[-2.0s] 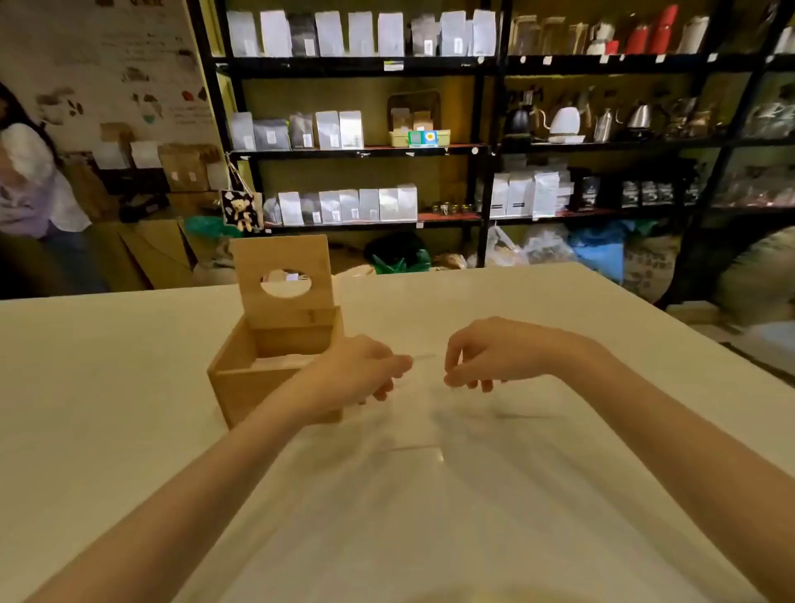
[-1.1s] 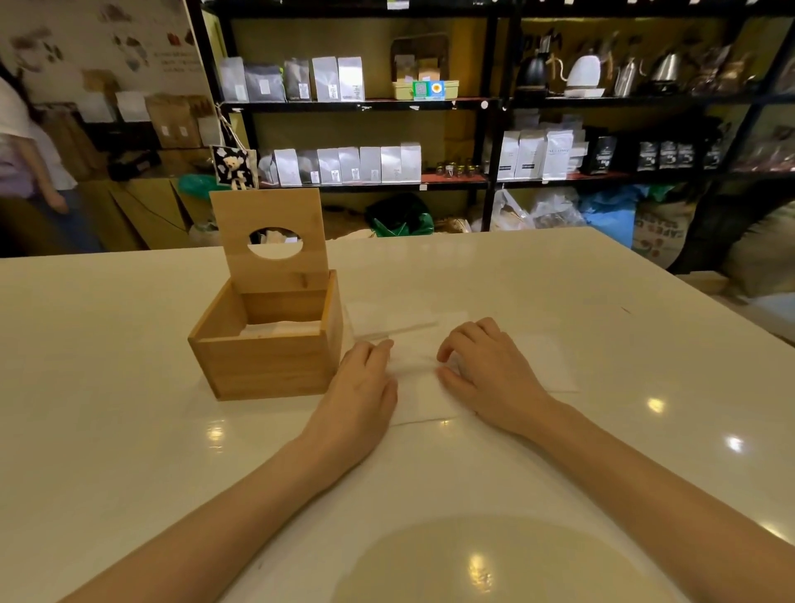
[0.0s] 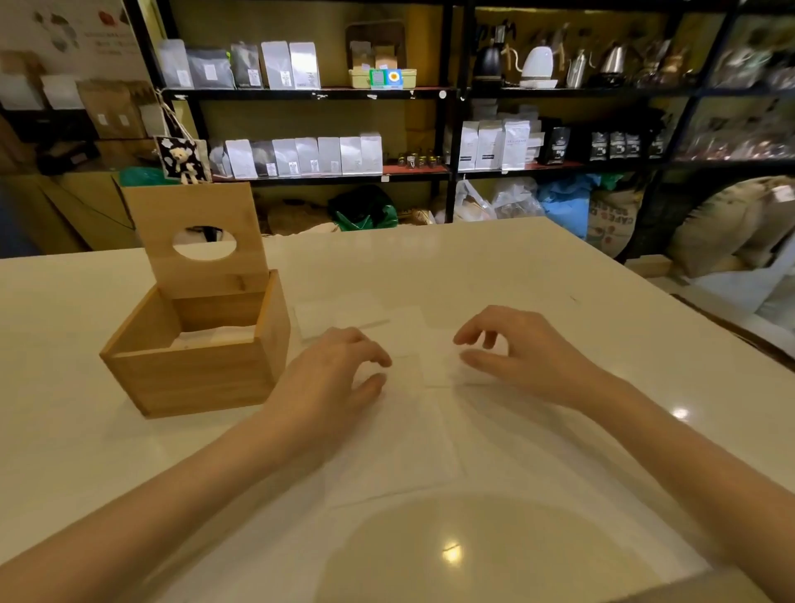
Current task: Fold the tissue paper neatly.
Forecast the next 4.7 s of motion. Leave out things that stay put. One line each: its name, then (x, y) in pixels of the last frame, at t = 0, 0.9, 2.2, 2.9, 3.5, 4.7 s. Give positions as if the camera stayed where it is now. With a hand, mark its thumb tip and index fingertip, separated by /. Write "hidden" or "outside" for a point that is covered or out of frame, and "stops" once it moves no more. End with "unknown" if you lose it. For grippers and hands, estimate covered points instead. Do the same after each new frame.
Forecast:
white tissue sheet: (460, 358) (478, 352) (394, 437) (391, 448) stops
white tissue sheet: (340, 312) (340, 312) (340, 312) (340, 312) (346, 311) (381, 308)
left hand: (390, 365)/(397, 352) (450, 331)/(451, 320) (352, 397)/(358, 396) (376, 307)/(374, 292) (330, 302)/(327, 293) (369, 273)/(372, 272)
right hand: (460, 350)/(451, 341) (489, 334)/(484, 329) (415, 391)/(409, 395) (393, 300)/(385, 291) (362, 290)/(352, 282) (407, 266)/(404, 264)

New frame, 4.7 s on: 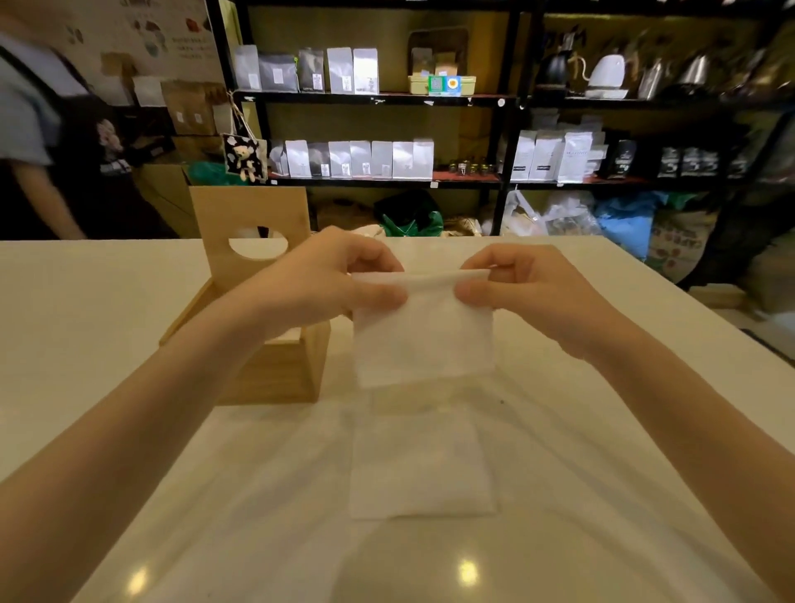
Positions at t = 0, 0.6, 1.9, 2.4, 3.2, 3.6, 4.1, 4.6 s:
white tissue sheet: (424, 327) (415, 456) (409, 467) (409, 467) hidden hidden hidden hidden
white tissue sheet: (429, 389) (429, 389) (440, 344) (446, 338) (416, 445) (415, 460) (414, 465) (406, 465)
left hand: (414, 289)/(417, 288) (387, 422)/(392, 427) (408, 313)/(408, 309) (417, 308)/(418, 311) (372, 402)/(382, 405) (369, 413)/(374, 394) (372, 425)/(376, 394) (360, 422)/(366, 403)
right hand: (453, 284)/(451, 282) (448, 412)/(449, 428) (464, 324)/(458, 313) (470, 311)/(468, 313) (449, 402)/(448, 407) (452, 419)/(454, 409) (455, 440)/(431, 403) (442, 426)/(433, 419)

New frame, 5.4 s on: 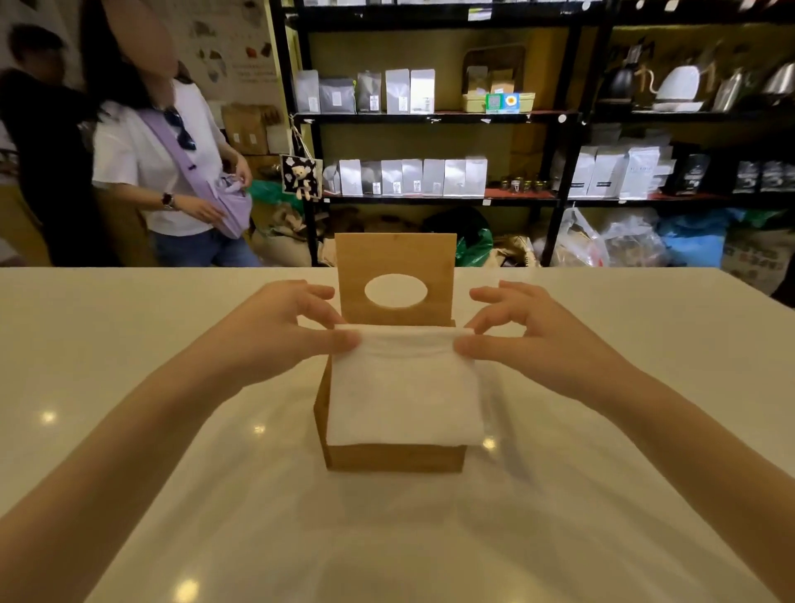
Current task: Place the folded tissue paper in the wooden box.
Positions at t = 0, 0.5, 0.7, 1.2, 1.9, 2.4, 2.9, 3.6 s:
left hand: (364, 333)/(360, 338) (363, 345)/(352, 348) (367, 349)/(359, 351) (366, 356)/(356, 351) (359, 407)/(372, 373) (384, 348)/(366, 326) (445, 407)/(422, 312) outside
right hand: (451, 341)/(453, 341) (435, 348)/(435, 352) (442, 349)/(443, 356) (427, 339)/(444, 348) (423, 408)/(431, 390) (414, 348)/(420, 336) (498, 378)/(505, 311) outside

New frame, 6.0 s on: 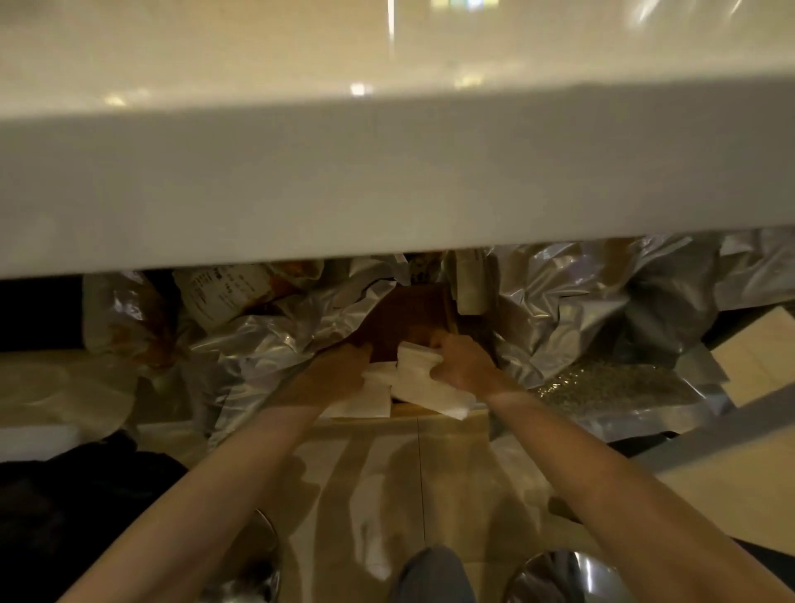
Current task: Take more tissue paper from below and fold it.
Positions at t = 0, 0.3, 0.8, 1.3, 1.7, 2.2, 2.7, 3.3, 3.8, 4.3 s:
stack of white tissues: (363, 394) (354, 399) (305, 472) hidden outside outside outside outside outside hidden
stack of white tissues: (429, 383) (445, 386) (680, 498) hidden outside outside hidden hidden hidden hidden
left hand: (359, 372)/(362, 357) (355, 382)/(363, 359) (349, 450)/(350, 423) unknown
right hand: (434, 371)/(430, 350) (452, 384)/(442, 361) (625, 433)/(598, 390) unknown

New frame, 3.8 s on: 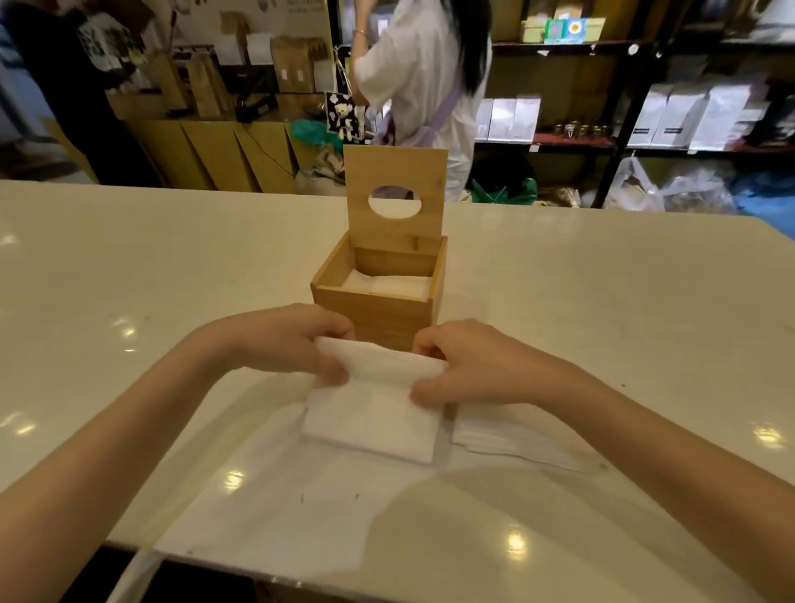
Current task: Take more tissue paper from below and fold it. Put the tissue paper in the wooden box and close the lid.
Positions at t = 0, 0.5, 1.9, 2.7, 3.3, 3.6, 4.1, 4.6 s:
stack of white tissues: (375, 400) (514, 284) (529, 392) (532, 402) (478, 241) (382, 203) (380, 243) (386, 263)
stack of white tissues: (509, 433) (509, 433) (509, 433) (547, 446) (485, 264) (358, 217) (350, 252) hidden
left hand: (353, 378)/(354, 370) (462, 274)/(475, 246) (501, 379)/(509, 347) (508, 390)/(507, 369) (444, 245)/(444, 217) (367, 198)/(372, 204) (365, 229)/(360, 236) (377, 260)/(356, 257)
right hand: (408, 391)/(418, 375) (555, 258)/(558, 230) (553, 393)/(537, 355) (551, 408)/(554, 382) (523, 256)/(506, 225) (425, 201)/(424, 216) (403, 223)/(421, 230) (405, 255)/(422, 260)

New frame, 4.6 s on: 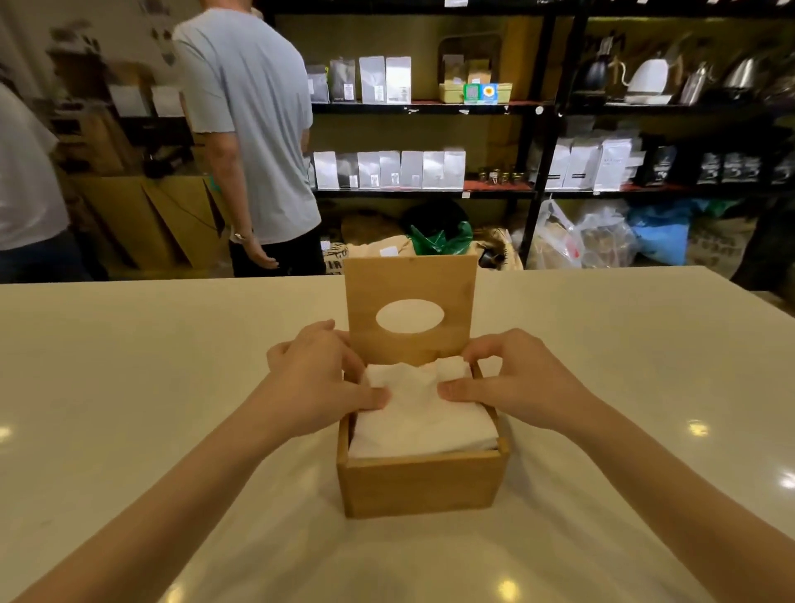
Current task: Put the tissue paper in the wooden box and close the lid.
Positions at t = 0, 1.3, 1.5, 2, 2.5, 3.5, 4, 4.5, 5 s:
stack of white tissues: (421, 410) (434, 437) (431, 438) (429, 439) (426, 441) (429, 441) (438, 450) stops
wooden lid with oval hole: (410, 315) (410, 315) (410, 315) (410, 315) (410, 315) (410, 315) (424, 332) (425, 332) (431, 387)
left hand: (394, 393)/(371, 398) (409, 422)/(405, 386) (411, 456)/(399, 388) (397, 462)/(373, 403) (387, 448)/(372, 408) (370, 464)/(359, 432) (418, 312)/(382, 271) (424, 323)/(399, 268) (427, 405)/(421, 385)
right hand: (432, 385)/(447, 381) (457, 416)/(438, 375) (459, 457)/(437, 372) (480, 467)/(477, 413) (462, 435)/(456, 398) (470, 464)/(464, 412) (465, 297)/(480, 279) (445, 303)/(435, 264) (480, 394)/(446, 372)

